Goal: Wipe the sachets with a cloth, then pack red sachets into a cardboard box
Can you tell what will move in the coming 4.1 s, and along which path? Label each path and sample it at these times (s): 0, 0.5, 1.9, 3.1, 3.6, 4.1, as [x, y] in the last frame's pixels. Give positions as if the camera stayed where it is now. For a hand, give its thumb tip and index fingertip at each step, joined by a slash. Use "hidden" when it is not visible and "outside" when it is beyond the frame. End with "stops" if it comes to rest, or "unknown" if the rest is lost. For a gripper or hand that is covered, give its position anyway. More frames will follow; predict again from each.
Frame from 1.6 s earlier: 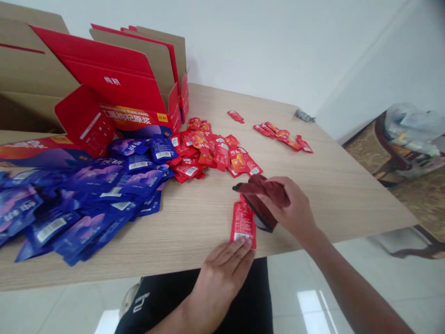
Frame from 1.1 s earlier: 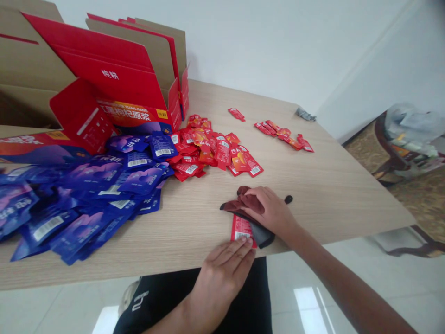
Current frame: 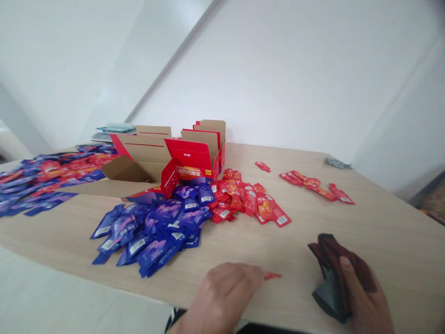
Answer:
red sachet: [270, 276] [223, 179] hidden hidden hidden hidden
red sachet: hidden hidden hidden hidden [330, 192] [331, 228]
left hand: [256, 298]/[268, 280] [213, 191]/[222, 186] [253, 206]/[250, 200] [328, 207]/[333, 198] [331, 203]/[331, 196] [327, 215]/[324, 209]

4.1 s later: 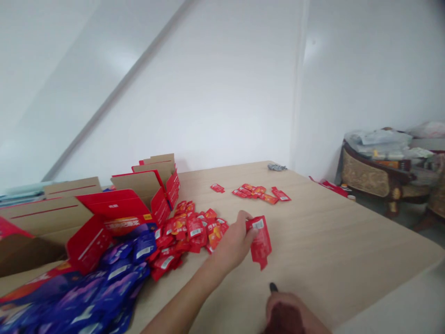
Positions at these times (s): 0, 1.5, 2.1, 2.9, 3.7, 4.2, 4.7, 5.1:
brown and gray cloth: hidden [265, 295] [228, 301] [232, 285] [269, 286] stops
red sachet: [259, 240] [218, 323] outside [214, 332] outside outside [213, 326] [214, 330]
left hand: [253, 229]/[253, 222] outside outside outside outside [195, 311]/[202, 309] outside/[230, 324] outside

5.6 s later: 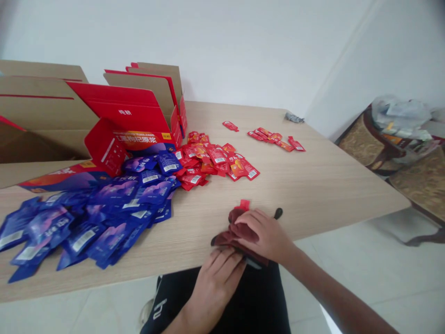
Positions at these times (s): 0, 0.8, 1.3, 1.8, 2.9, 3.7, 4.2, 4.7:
brown and gray cloth: [240, 238] [246, 231] [252, 217] [252, 206] [286, 210] [283, 213] stops
red sachet: [244, 208] [238, 242] [238, 235] [239, 228] [224, 225] [206, 145] [223, 145] hidden
left hand: [242, 272]/[248, 263] [243, 266]/[248, 264] [242, 266]/[247, 265] [243, 265]/[246, 265] [199, 246]/[214, 230] [198, 157]/[207, 151] [221, 151]/[227, 148] [228, 160]/[222, 157]
right hand: [236, 236]/[236, 227] [241, 227]/[240, 219] [250, 214]/[251, 203] [245, 199]/[246, 191] [288, 196]/[288, 192] [287, 196]/[284, 191] stops

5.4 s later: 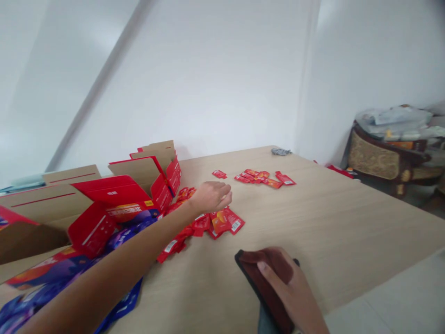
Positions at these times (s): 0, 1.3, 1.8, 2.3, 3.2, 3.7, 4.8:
brown and gray cloth: [268, 286] hidden [298, 286] [279, 265] [269, 251] [260, 300] hidden
red sachet: [273, 183] [274, 242] [259, 300] [254, 301] [255, 298] [247, 319] [251, 328]
left hand: [230, 195]/[226, 197] [286, 284]/[283, 268] outside outside outside outside outside

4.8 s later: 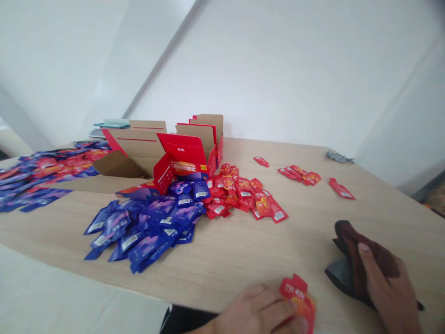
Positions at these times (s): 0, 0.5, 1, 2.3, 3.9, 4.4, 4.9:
brown and gray cloth: hidden hidden [344, 259] [347, 261] hidden outside [298, 287]
red sachet: [299, 302] [211, 195] [215, 180] hidden hidden hidden hidden
red sachet: [341, 189] [341, 189] [341, 189] [341, 189] [344, 217] [298, 277] [299, 280]
left hand: outside/[299, 320] [202, 205]/[211, 197] [214, 187]/[212, 182] [254, 195]/[250, 187] [358, 241]/[345, 231] [298, 322]/[306, 301] outside/[306, 323]

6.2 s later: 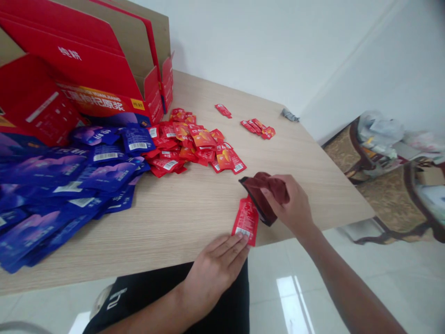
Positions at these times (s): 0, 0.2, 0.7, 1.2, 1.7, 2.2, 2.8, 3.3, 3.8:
brown and gray cloth: [264, 195] [245, 237] [258, 189] [283, 200] [287, 199] [285, 199] [266, 210] [235, 196] [232, 223]
red sachet: [245, 221] [247, 204] [246, 218] [254, 218] [280, 239] [241, 219] [235, 214] [229, 217] [227, 226]
left hand: [241, 261]/[251, 249] [241, 259]/[246, 254] [241, 261]/[251, 249] [239, 250]/[251, 236] [239, 235]/[244, 223] [230, 203]/[232, 197] [227, 270]/[240, 252] [225, 266]/[238, 252] [226, 265]/[237, 254]
right hand: [260, 194]/[264, 185] [244, 232]/[244, 223] [256, 181]/[260, 175] [291, 189]/[292, 186] [296, 189]/[293, 186] [294, 190]/[292, 187] [265, 203]/[269, 193] [230, 190]/[232, 183] [227, 215]/[227, 208]

